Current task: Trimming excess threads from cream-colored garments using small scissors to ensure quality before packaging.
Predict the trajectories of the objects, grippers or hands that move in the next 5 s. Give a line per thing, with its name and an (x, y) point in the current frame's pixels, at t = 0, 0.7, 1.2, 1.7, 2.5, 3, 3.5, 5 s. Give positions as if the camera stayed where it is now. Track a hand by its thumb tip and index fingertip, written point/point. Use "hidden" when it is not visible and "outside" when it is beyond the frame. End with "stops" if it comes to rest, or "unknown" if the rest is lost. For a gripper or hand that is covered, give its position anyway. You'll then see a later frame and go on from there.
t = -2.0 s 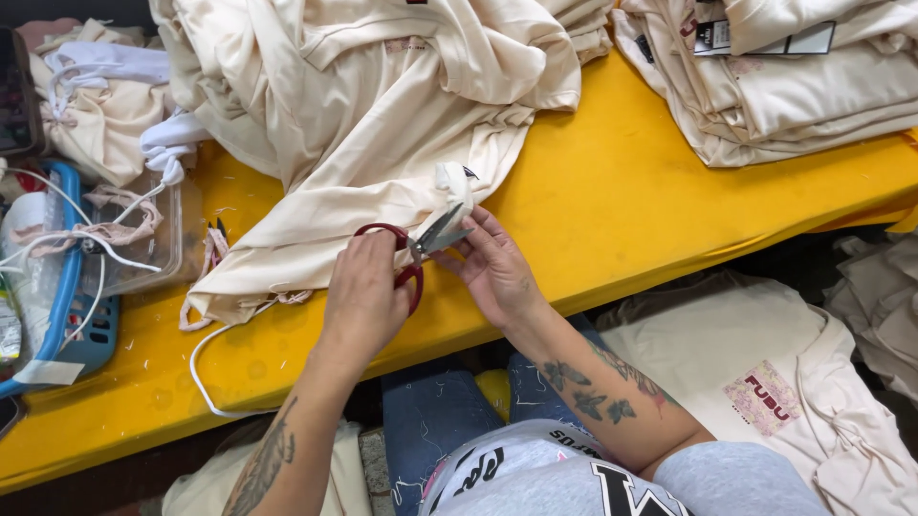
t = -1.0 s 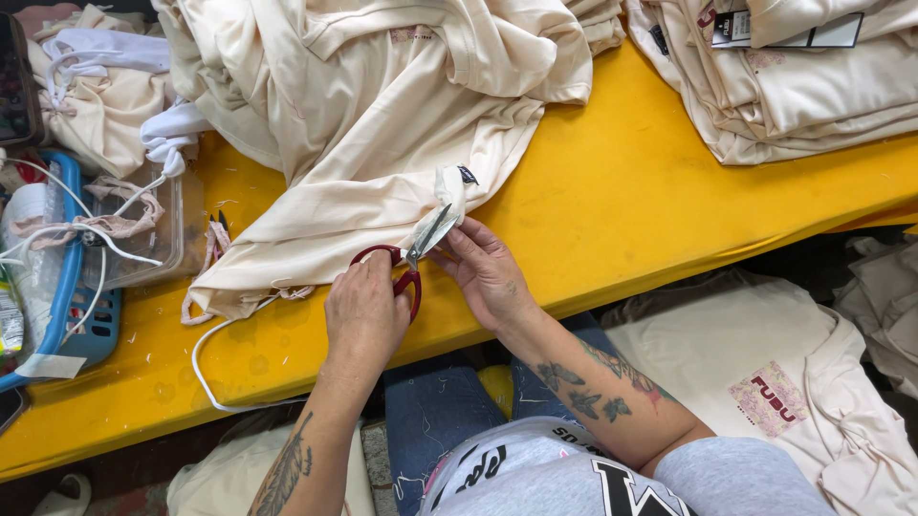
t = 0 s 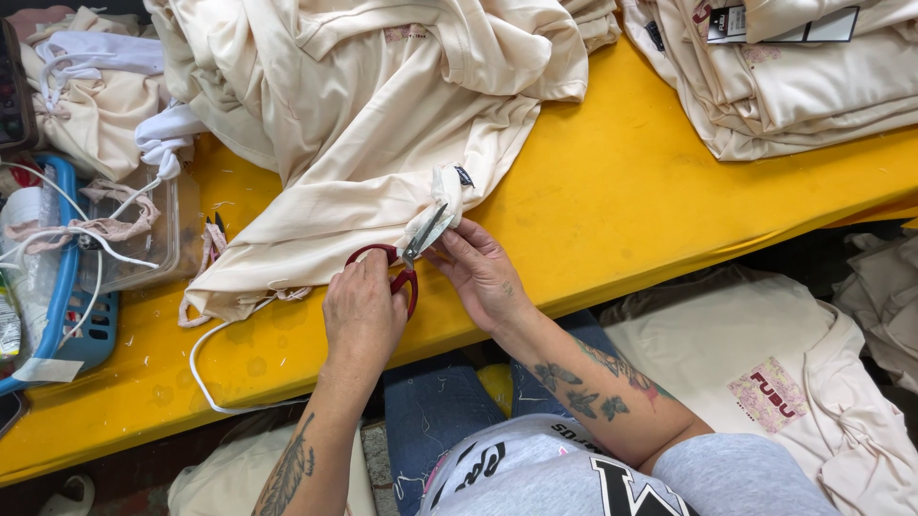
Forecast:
red-handled scissors: (406, 255) (407, 255) (398, 251) (283, 243) (188, 309) (331, 345) (294, 271) (317, 289)
cream T-shirt with black label: (397, 129) (398, 129) (399, 128) (432, 175) (407, 176) (389, 156) (404, 106) (417, 148)
left hand: (395, 289)/(388, 272) (396, 292)/(389, 272) (389, 288)/(378, 272) (291, 272)/(277, 239) (242, 307)/(215, 290) (402, 347)/(366, 319) (357, 279)/(335, 266) (343, 308)/(311, 298)
right hand: (445, 235)/(441, 214) (444, 240)/(440, 221) (464, 243)/(459, 226) (680, 268)/(662, 269) (510, 266)/(493, 243) (280, 265)/(295, 270) unknown

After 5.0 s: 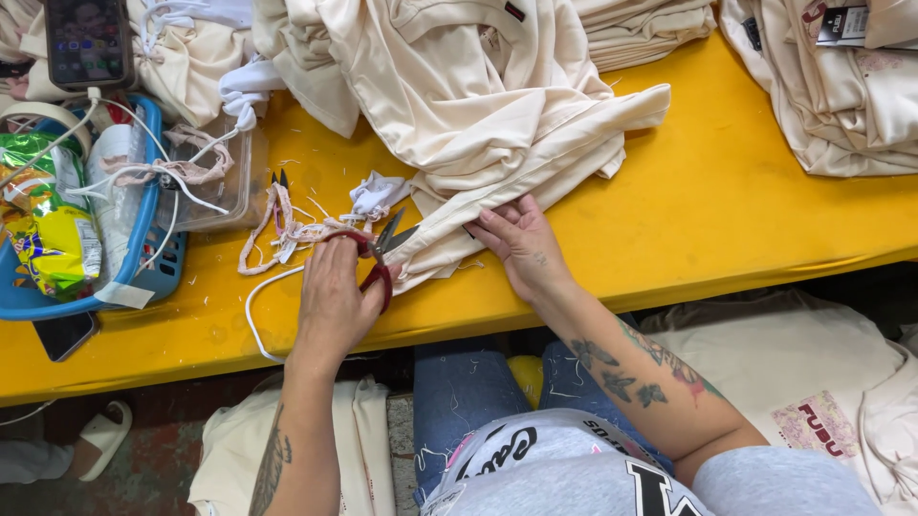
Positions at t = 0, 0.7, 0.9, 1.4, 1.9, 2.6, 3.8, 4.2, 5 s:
red-handled scissors: (374, 248) (409, 247) (408, 244) (413, 240) (416, 238) (418, 238) (426, 224) (424, 224) (432, 218)
left hand: (396, 270)/(368, 256) (396, 276)/(390, 249) (394, 274)/(390, 246) (398, 270)/(392, 241) (397, 272)/(395, 245) (397, 269)/(395, 246) (398, 253)/(400, 229) (392, 249)/(397, 225) (404, 243)/(407, 223)
right hand: (480, 211)/(493, 186) (475, 206)/(478, 197) (475, 211)/(481, 200) (465, 228)/(473, 211) (462, 229)/(467, 213) (464, 225)/(470, 211) (475, 218)/(482, 204) (493, 199)/(500, 189) (493, 203)/(500, 192)

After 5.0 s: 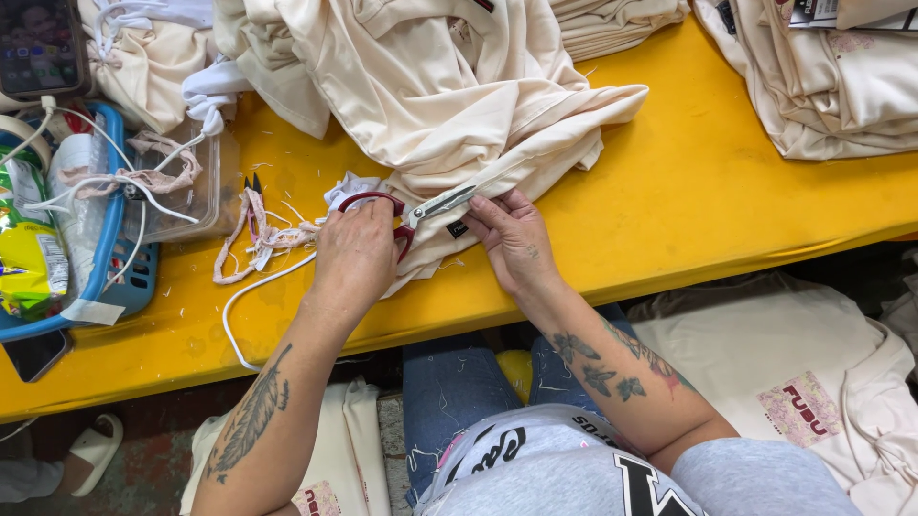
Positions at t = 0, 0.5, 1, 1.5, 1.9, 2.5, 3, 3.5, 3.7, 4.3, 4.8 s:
red-handled scissors: (412, 216) (409, 216) (419, 214) (415, 213) (424, 209) (423, 208) (440, 199) (439, 199) (444, 194) (455, 192) (462, 190)
left hand: (384, 243)/(386, 223) (384, 246)/(385, 218) (395, 244)/(394, 222) (388, 241)/(390, 221) (394, 238)/(395, 215) (394, 240)/(393, 221) (411, 229)/(413, 201) (407, 230)/(408, 214) (417, 226)/(418, 199) (427, 220)/(427, 201) (438, 220)/(437, 194)
right hand: (473, 199)/(480, 187) (480, 191)/(488, 182) (477, 194)/(488, 179) (477, 191)/(487, 177) (476, 195)/(485, 179) (495, 178)/(503, 164) (489, 185)/(499, 170) (515, 170)/(522, 153) (514, 175)/(522, 157) (516, 173)/(523, 156) (522, 169)/(534, 149)

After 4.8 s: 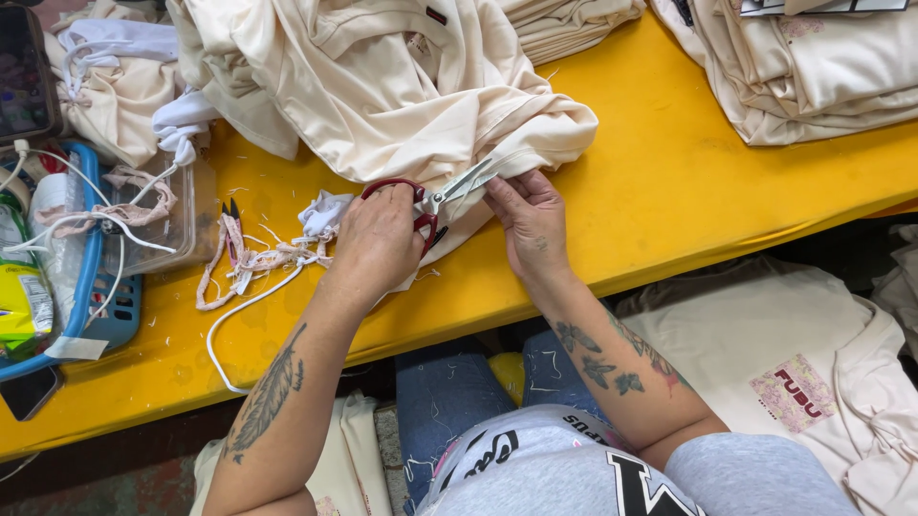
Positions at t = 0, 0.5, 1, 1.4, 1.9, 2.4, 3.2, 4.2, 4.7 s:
red-handled scissors: (433, 201) (435, 198) (435, 195) (443, 192) (437, 193) (433, 211) (297, 247) (319, 256) (315, 266)
cream T-shirt with black label: (423, 120) (424, 119) (423, 119) (424, 117) (424, 116) (425, 119) (406, 130) (414, 132) (427, 142)
left hand: (411, 232)/(409, 206) (413, 229)/(410, 208) (411, 224)/(412, 200) (417, 222)/(418, 199) (413, 222)/(416, 203) (458, 221)/(434, 206) (334, 256)/(317, 242) (339, 279)/(330, 262) (318, 299)/(308, 286)
right hand: (488, 176)/(498, 156) (483, 181)/(493, 159) (501, 163)/(510, 145) (494, 171)/(505, 151) (523, 151)/(532, 131) (464, 192)/(486, 156) (520, 120)/(509, 112) (543, 136)/(512, 134) (594, 153)/(586, 168)

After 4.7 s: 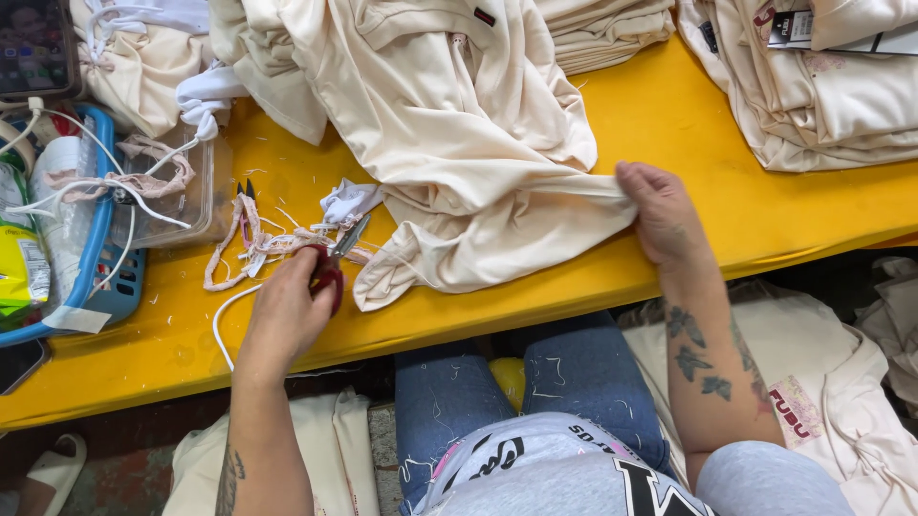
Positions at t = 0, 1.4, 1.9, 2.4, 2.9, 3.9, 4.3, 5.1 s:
red-handled scissors: (333, 255) (86, 213) (341, 214) (299, 218) (368, 216) (390, 202) (393, 198) (389, 193)
cream T-shirt with black label: (456, 140) (377, 141) (394, 137) (379, 155) (384, 147) (383, 142) stops
left hand: (334, 288)/(324, 275) (131, 240)/(95, 231) (348, 234)/(330, 219) (306, 250)/(286, 216) (367, 248)/(353, 212) (372, 235)/(370, 191) (373, 233)/(373, 188) (370, 227)/(367, 185)
right hand: (620, 166)/(611, 180) (551, 27)/(529, 24) (516, 78)/(494, 77) (458, 155)/(449, 137) (451, 168)/(443, 152) (442, 173)/(444, 153) stops

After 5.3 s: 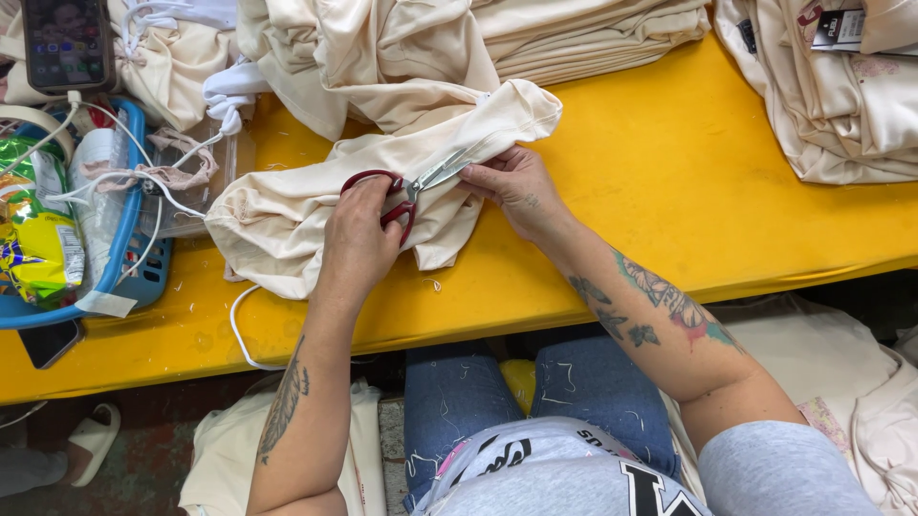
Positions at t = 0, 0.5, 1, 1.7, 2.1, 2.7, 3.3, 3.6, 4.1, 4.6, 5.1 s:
red-handled scissors: (412, 189) (408, 188) (418, 179) (419, 182) (421, 175) (425, 172) (414, 160) (436, 161) stops
left hand: (390, 222)/(389, 177) (384, 222)/(385, 182) (397, 214)/(395, 168) (397, 217)/(397, 177) (400, 212)/(397, 167) (401, 208)/(403, 166) (398, 201)/(391, 152) (414, 203)/(413, 153) (417, 199)/(419, 152) (413, 202)/(414, 159) (419, 200)/(418, 152)
right hand: (460, 171)/(464, 150) (463, 165)/(468, 145) (462, 166)/(467, 147) (460, 163)/(465, 142) (475, 145)/(479, 129) (471, 150)/(475, 134) (498, 126)/(497, 108) (492, 137)/(493, 116) (488, 141)/(489, 119) (496, 126)/(495, 108) (487, 137)/(488, 111)

